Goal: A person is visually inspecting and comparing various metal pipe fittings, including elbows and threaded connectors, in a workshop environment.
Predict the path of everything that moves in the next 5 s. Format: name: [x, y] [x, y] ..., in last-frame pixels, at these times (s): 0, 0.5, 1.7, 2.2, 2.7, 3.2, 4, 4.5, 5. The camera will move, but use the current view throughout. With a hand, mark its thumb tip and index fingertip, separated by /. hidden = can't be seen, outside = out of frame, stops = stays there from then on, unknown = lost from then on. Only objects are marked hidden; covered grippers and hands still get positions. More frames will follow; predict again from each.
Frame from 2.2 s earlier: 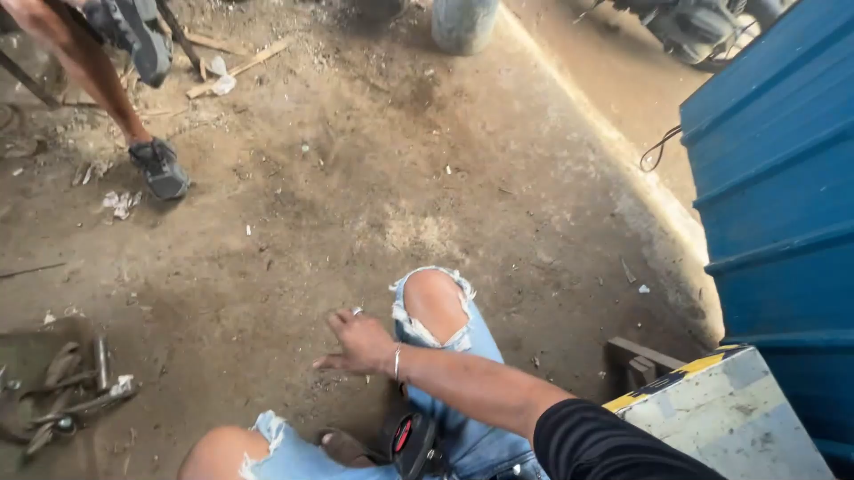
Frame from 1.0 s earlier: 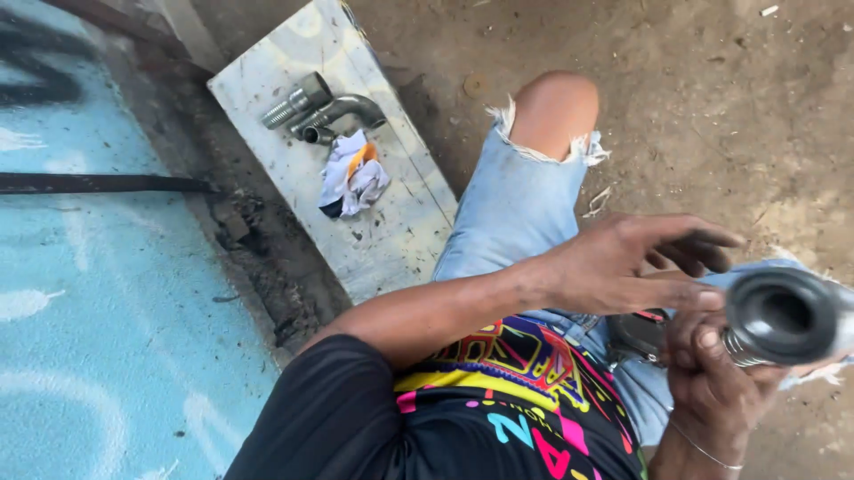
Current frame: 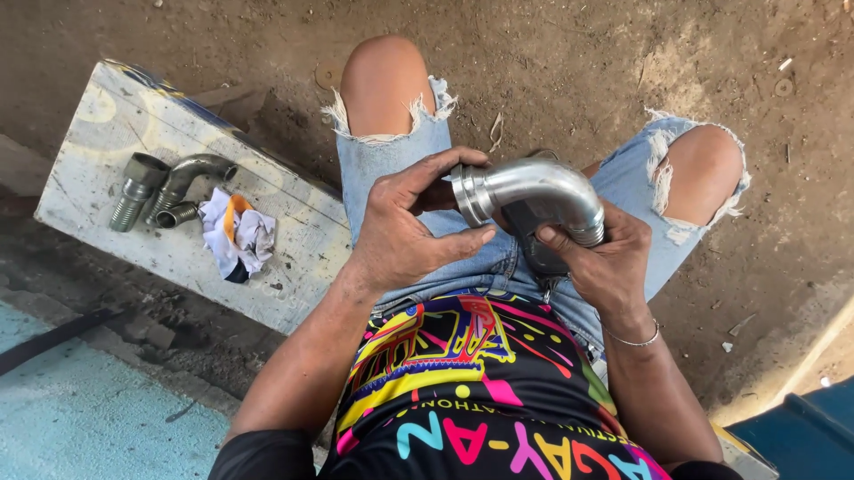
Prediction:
shiny silver flanged elbow fitting: [544, 184] [542, 185] [549, 220] [546, 201] [547, 172] [548, 168] [504, 212] [494, 205] [492, 209]
left hand: [493, 229]/[483, 161] [490, 229]/[482, 161] [492, 232]/[500, 171] [489, 230]/[489, 160] [501, 244]/[481, 178] [501, 235]/[489, 168] [508, 181]/[486, 132] [498, 148]/[501, 119] [474, 164]/[490, 138]
right hand: [538, 228]/[554, 214] [536, 226]/[553, 213] [583, 218]/[588, 227] [539, 225]/[583, 213] [551, 221]/[578, 218] [550, 221]/[578, 227] [564, 245]/[497, 241] [559, 243]/[493, 256] [565, 255]/[486, 262]

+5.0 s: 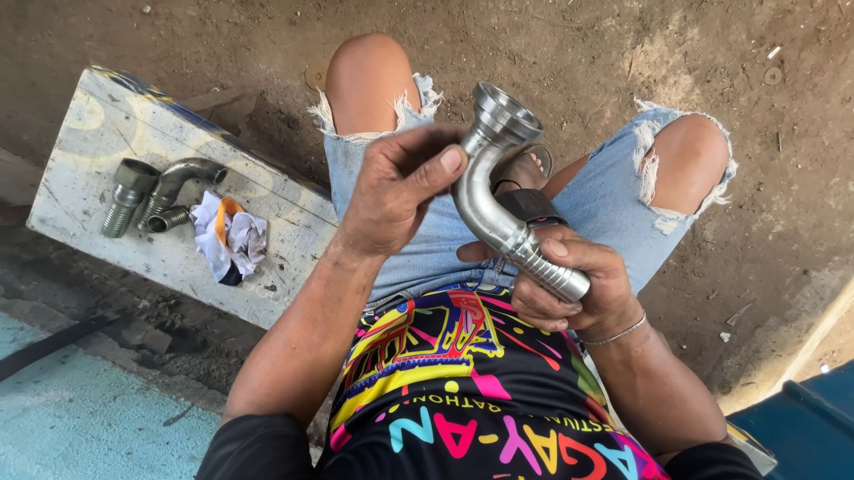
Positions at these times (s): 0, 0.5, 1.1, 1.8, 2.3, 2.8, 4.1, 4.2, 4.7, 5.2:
shiny silver flanged elbow fitting: [478, 203] [478, 187] [468, 185] [468, 191] [478, 169] [487, 154] [610, 140] [603, 140] [573, 140] [577, 140]
left hand: [459, 158]/[475, 132] [467, 198]/[467, 147] [450, 189]/[457, 148] [454, 189]/[461, 139] [491, 242]/[506, 145] [499, 226]/[496, 171] [544, 245]/[547, 195] [560, 247]/[566, 194] [565, 246]/[565, 217] [564, 255]/[553, 193]
right hand: [551, 247]/[474, 256] [614, 182]/[555, 182] [608, 175]/[577, 171] [558, 211]/[517, 208] [545, 233]/[504, 282] [519, 214]/[502, 215] [607, 150]/[598, 127] [601, 151]/[591, 128] [594, 124]/[573, 127] [567, 171]/[578, 140]

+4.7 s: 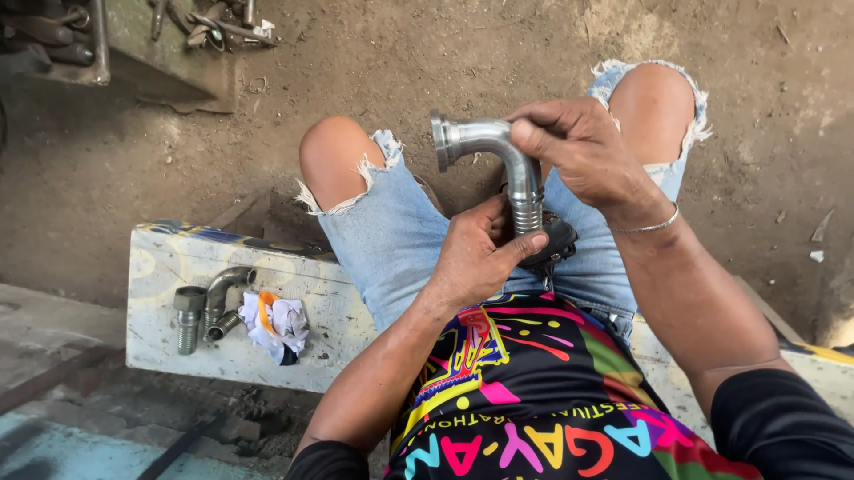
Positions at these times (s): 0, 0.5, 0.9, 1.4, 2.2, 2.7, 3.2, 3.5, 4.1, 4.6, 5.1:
shiny silver flanged elbow fitting: [510, 144] [511, 144] [505, 175] [511, 220] [512, 212] [541, 182] [542, 210] [540, 231] [523, 257] [513, 230] [520, 207]
left hand: [546, 238]/[538, 211] [537, 250]/[513, 196] [492, 218]/[449, 146] [516, 212]/[392, 147] [513, 235]/[398, 149] [509, 247]/[391, 147] [474, 259]/[447, 182] [453, 264]/[457, 203] [450, 233]/[456, 239] [444, 273]/[445, 215] [467, 239]/[442, 210]
right hand: [515, 127]/[503, 134] [513, 174]/[514, 142] [539, 188]/[518, 172] [535, 200]/[518, 220] [521, 223]/[503, 191] [545, 208]/[557, 162] [529, 227]/[567, 178] [531, 243]/[561, 197] [506, 269]/[525, 225] [507, 248]/[535, 198] [521, 229]/[537, 195]

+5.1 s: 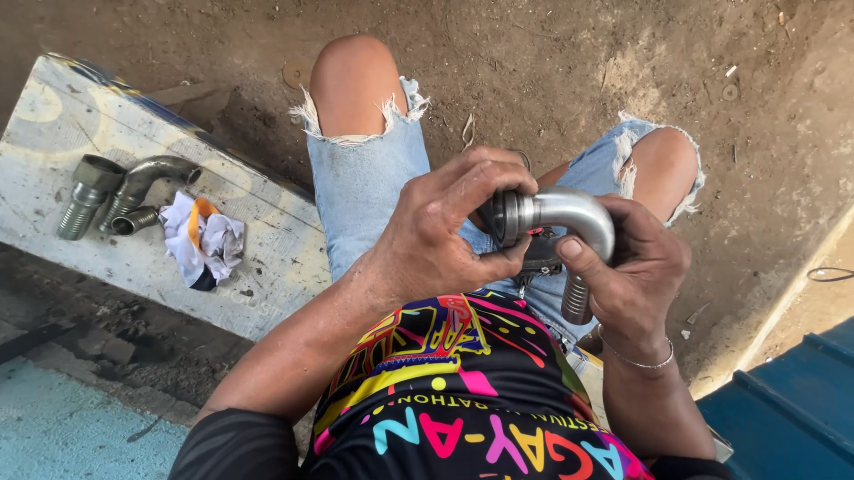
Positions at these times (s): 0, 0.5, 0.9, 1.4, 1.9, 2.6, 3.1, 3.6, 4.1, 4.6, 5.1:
shiny silver flanged elbow fitting: [584, 216] [568, 217] [536, 254] [521, 232] [454, 145] [462, 191] [547, 186] [395, 219] [345, 212] [430, 189] [535, 141]
tarnished brass-colored elbow fitting: [145, 172] [145, 172] [145, 172] [145, 172] [145, 172] [145, 172] [145, 172] [145, 172] [145, 172] [118, 163] [170, 40]
left hand: [529, 228]/[530, 190] [526, 228]/[544, 172] [546, 246]/[538, 125] [539, 226]/[534, 186] [452, 133]/[481, 154] [451, 147]/[448, 147] [304, 186]/[299, 163] [264, 275]/[282, 226] [115, 255]/[74, 226] [81, 199]/[53, 188] [150, 167]/[168, 153]
right hand: [562, 236]/[582, 209] [559, 233]/[545, 221] [534, 249]/[526, 266] [529, 217]/[488, 274] [523, 284]/[550, 186] [492, 256]/[513, 206] [512, 225]/[534, 226] [389, 261]/[426, 255] [347, 257]/[378, 238] [422, 230]/[431, 200] [528, 196]/[535, 155]

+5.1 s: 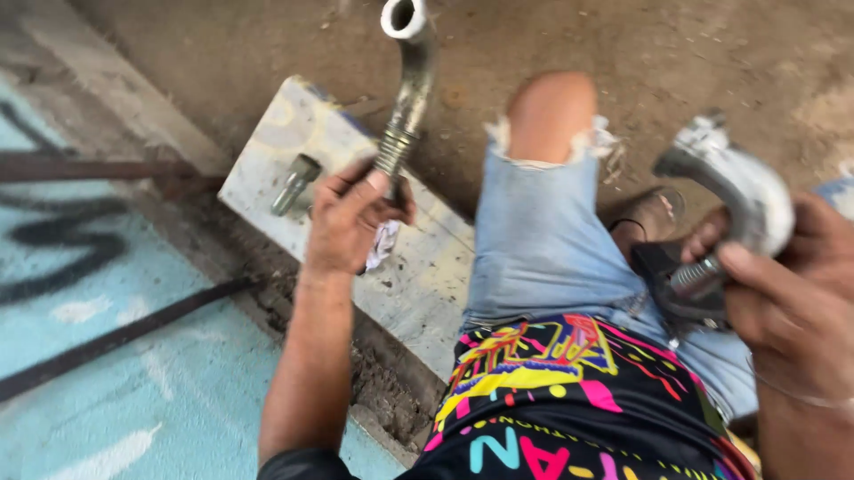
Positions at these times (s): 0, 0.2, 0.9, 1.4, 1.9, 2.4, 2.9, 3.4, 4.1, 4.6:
shiny silver flanged elbow fitting: [750, 193] [804, 220] outside [838, 222] [814, 230] [838, 212] outside [846, 140] [830, 155] [832, 159]
tarnished brass-colored elbow fitting: [416, 80] [571, 97] [761, 207] [780, 218] [823, 201] outside [821, 168] [834, 191] [834, 183] [838, 184]
left hand: [383, 176]/[393, 166] [509, 200]/[539, 181] [659, 301]/[695, 292] [712, 322]/[732, 303] [751, 291]/[778, 282] [783, 293]/[798, 280] [760, 268]/[775, 248] [768, 282]/[787, 271] stops
right hand: [732, 249]/[743, 207] [782, 250]/[773, 224] outside/[809, 241] outside/[797, 223] outside/[801, 192] outside/[827, 199] outside/[833, 193] outside/[822, 188] outside/[812, 185] outside/[812, 185]

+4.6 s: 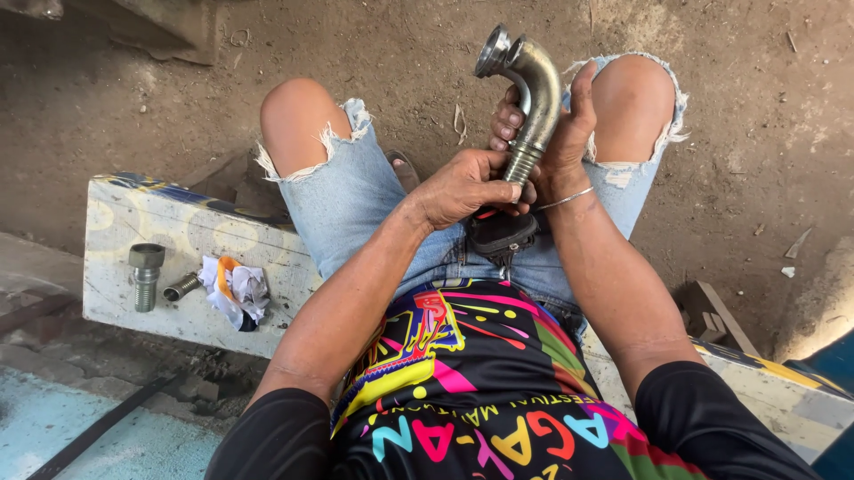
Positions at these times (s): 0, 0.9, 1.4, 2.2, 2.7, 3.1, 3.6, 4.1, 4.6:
shiny silver flanged elbow fitting: [507, 72] [513, 60] [517, 60] [514, 59] [501, 57] stops
tarnished brass-colored elbow fitting: [540, 87] [550, 96] [550, 103] [551, 98] [541, 92] stops
right hand: [598, 71]/[510, 99] [616, 68]/[532, 103] [619, 70]/[529, 98] [618, 69]/[529, 102] [609, 69]/[514, 99] stops

